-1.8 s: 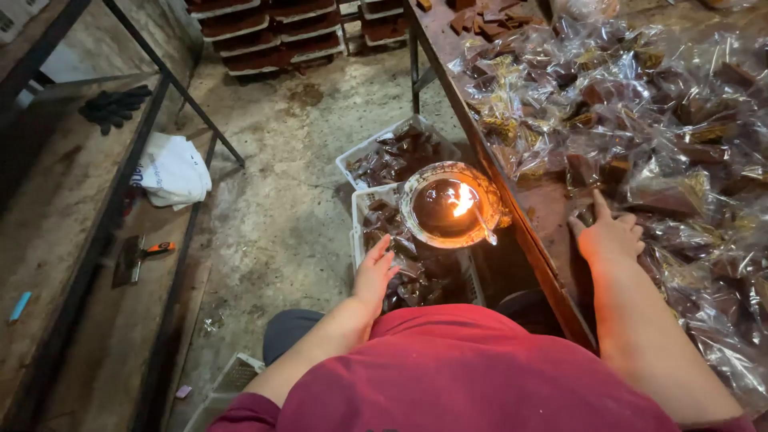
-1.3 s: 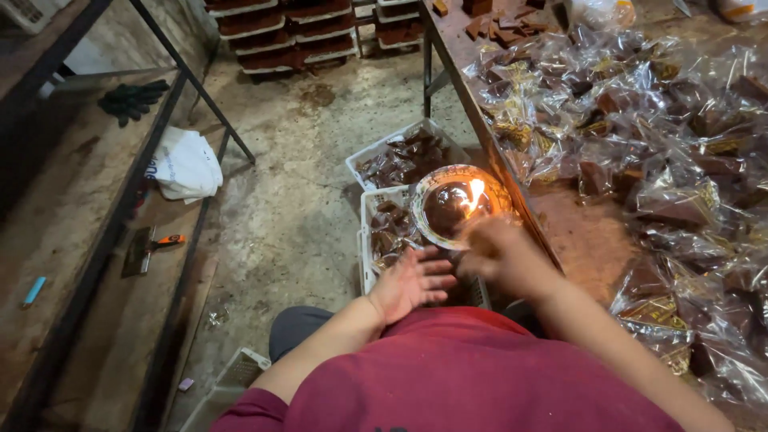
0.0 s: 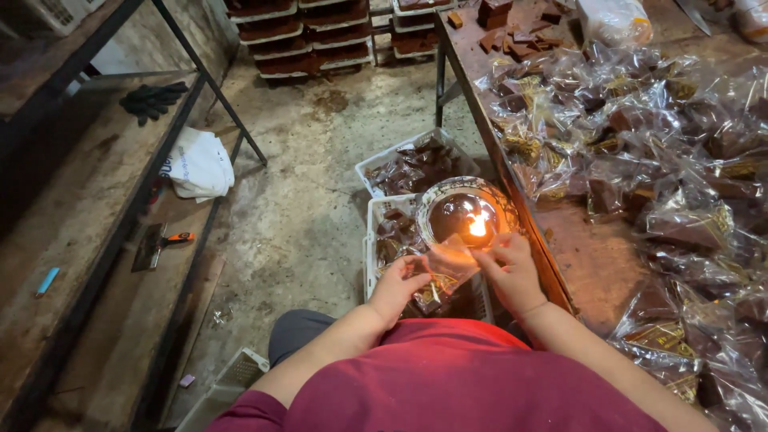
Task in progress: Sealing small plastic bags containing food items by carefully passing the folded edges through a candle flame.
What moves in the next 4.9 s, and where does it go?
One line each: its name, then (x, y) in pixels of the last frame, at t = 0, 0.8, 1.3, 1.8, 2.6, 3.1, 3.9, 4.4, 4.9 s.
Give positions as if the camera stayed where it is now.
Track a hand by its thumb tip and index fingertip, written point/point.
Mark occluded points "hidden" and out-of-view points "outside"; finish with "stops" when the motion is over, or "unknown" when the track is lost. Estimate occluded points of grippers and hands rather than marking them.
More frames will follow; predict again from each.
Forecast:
small clear bag with brown food piece: (442, 274) (439, 291) (446, 296) (441, 282) (441, 291) (412, 277) (439, 261) (406, 262) hidden
left hand: (429, 276)/(424, 256) (439, 285)/(438, 269) (441, 284)/(439, 278) (425, 275)/(427, 253) (449, 264)/(456, 263) (409, 259)/(417, 267) (430, 270)/(429, 245) (401, 270)/(391, 255) (324, 293)/(322, 294)
right hand: (475, 254)/(483, 264) (443, 289)/(434, 264) (452, 287)/(469, 235) (460, 268)/(462, 282) (439, 302)/(444, 296) (485, 248)/(485, 240) (451, 278)/(453, 286) (466, 256)/(462, 270) (496, 249)/(494, 250)

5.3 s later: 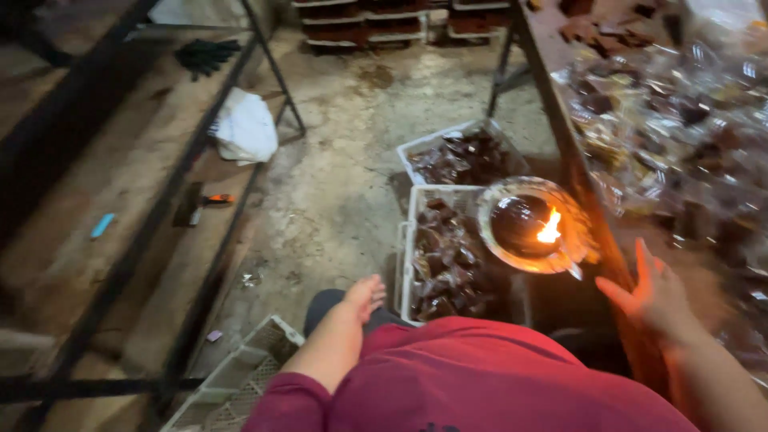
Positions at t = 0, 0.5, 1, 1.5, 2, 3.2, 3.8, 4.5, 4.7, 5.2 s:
white plastic basket of sealed packets: (462, 258) (447, 253) (445, 243) (458, 250) (458, 250) (459, 256) stops
left hand: (378, 275)/(380, 277) (399, 284)/(401, 288) (424, 273)/(429, 274) (420, 281)/(414, 285) (420, 289)/(411, 296) (405, 277)/(407, 284) (391, 271)/(388, 273) (403, 267)/(404, 274) (407, 258)/(406, 257) (424, 233)/(415, 240)
right hand: (601, 282)/(642, 241) (607, 300)/(634, 254) (619, 300)/(635, 254) (617, 300)/(634, 257) (610, 294)/(628, 254) (609, 285)/(622, 247) (604, 282)/(622, 242) (610, 282)/(626, 275) (608, 281)/(626, 275) (609, 287)/(625, 271)

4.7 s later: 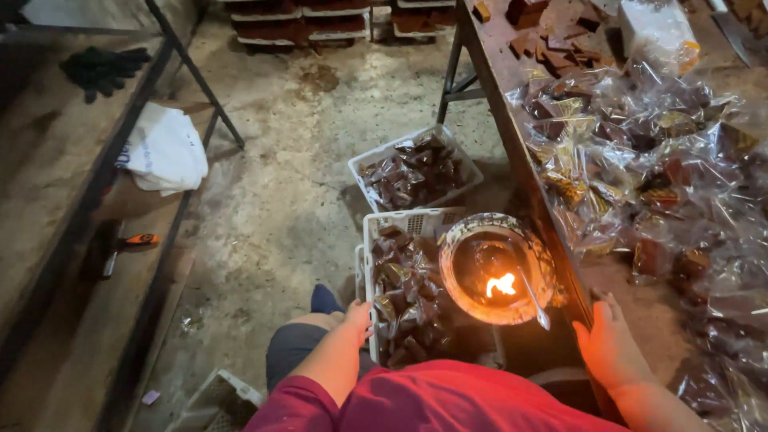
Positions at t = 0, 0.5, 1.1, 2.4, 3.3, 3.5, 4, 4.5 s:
clear plastic bag with gold label: hidden hidden hidden hidden outside outside outside (714, 310)
left hand: (367, 302)/(365, 297) (383, 268)/(373, 273) (418, 253)/(415, 246) (346, 330)/(342, 315) unknown
right hand: (576, 325)/(593, 317) (577, 332)/(592, 313) (575, 330)/(589, 323) (553, 320)/(570, 308) (739, 326)/outside outside outside (748, 322)/outside

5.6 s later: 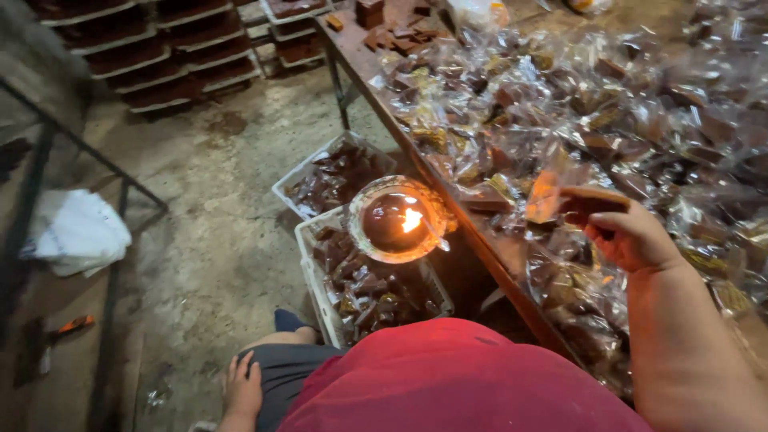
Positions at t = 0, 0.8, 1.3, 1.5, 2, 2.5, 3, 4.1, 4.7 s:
brown food block: (592, 202) (410, 282) (402, 311) (401, 307) (401, 292) (406, 281) stops
clear plastic bag with gold label: (546, 194) (374, 274) (367, 309) (367, 311) (354, 282) (352, 288) (337, 266) (366, 295) (351, 293)
left hand: (256, 358)/(255, 350) (353, 286)/(360, 287) (363, 298)/(362, 279) (367, 302)/(369, 284) (343, 287)/(338, 288) (357, 293)/(309, 266) (328, 284)/(335, 288) (352, 291)/(360, 290) (322, 287)/(328, 286)
right hand: (590, 220)/(569, 193) (420, 296)/(391, 285) (407, 332)/(375, 305) (408, 323)/(375, 300) (407, 305)/(381, 280) (414, 293)/(391, 272) (416, 297)/(385, 277) (416, 302)/(382, 274) (418, 296)/(385, 271)

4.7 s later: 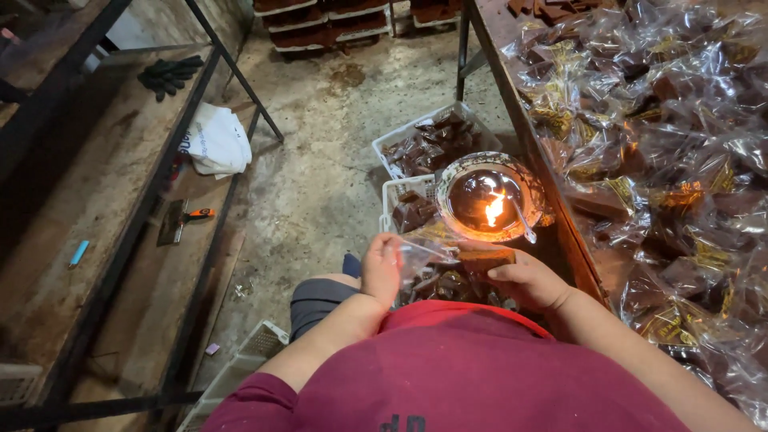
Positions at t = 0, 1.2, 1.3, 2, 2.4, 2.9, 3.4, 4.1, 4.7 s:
brown food block: (485, 259) (472, 254) (468, 256) (462, 272) (459, 269) (460, 260) (461, 262) (478, 270) (446, 263)
clear plastic bag with gold label: (422, 254) (406, 250) (407, 248) (430, 244) (424, 240) (429, 240) (437, 245) (476, 267) (449, 262)
left hand: (397, 241)/(403, 242) (394, 256)/(391, 244) (396, 249)/(390, 239) (444, 274)/(455, 251) (450, 273)/(459, 262) (453, 275)/(447, 278) (462, 277)/(458, 278) (441, 257)/(438, 260) (442, 270)/(435, 243)
right hand: (489, 277)/(462, 243) (481, 263)/(472, 237) (474, 267)/(464, 246) (461, 270)/(456, 247) (461, 275)/(456, 254) (464, 266)/(469, 248) (468, 263)/(476, 245) (474, 250)/(477, 258) (463, 259)/(466, 263)

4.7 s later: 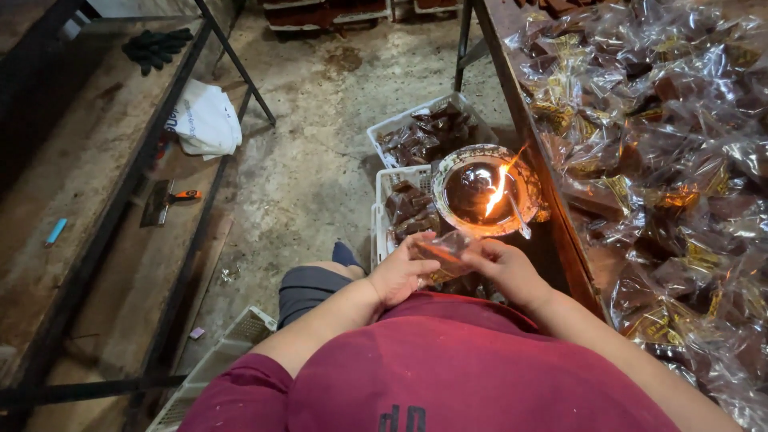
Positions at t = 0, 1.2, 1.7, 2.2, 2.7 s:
brown food block: (443, 257) (456, 266) (462, 266) (476, 233) (482, 243)
clear plastic bag with gold label: (445, 256) (456, 260) (463, 264) (478, 227) (484, 237)
left hand: (438, 263)/(432, 236) (438, 251)/(437, 249) (448, 268)/(456, 245) (484, 237)/(481, 241) (488, 244)/(485, 247)
right hand: (461, 253)/(463, 257) (468, 245)/(470, 236) (467, 253)/(473, 264) (536, 214)/(535, 221) (515, 218)/(509, 224)

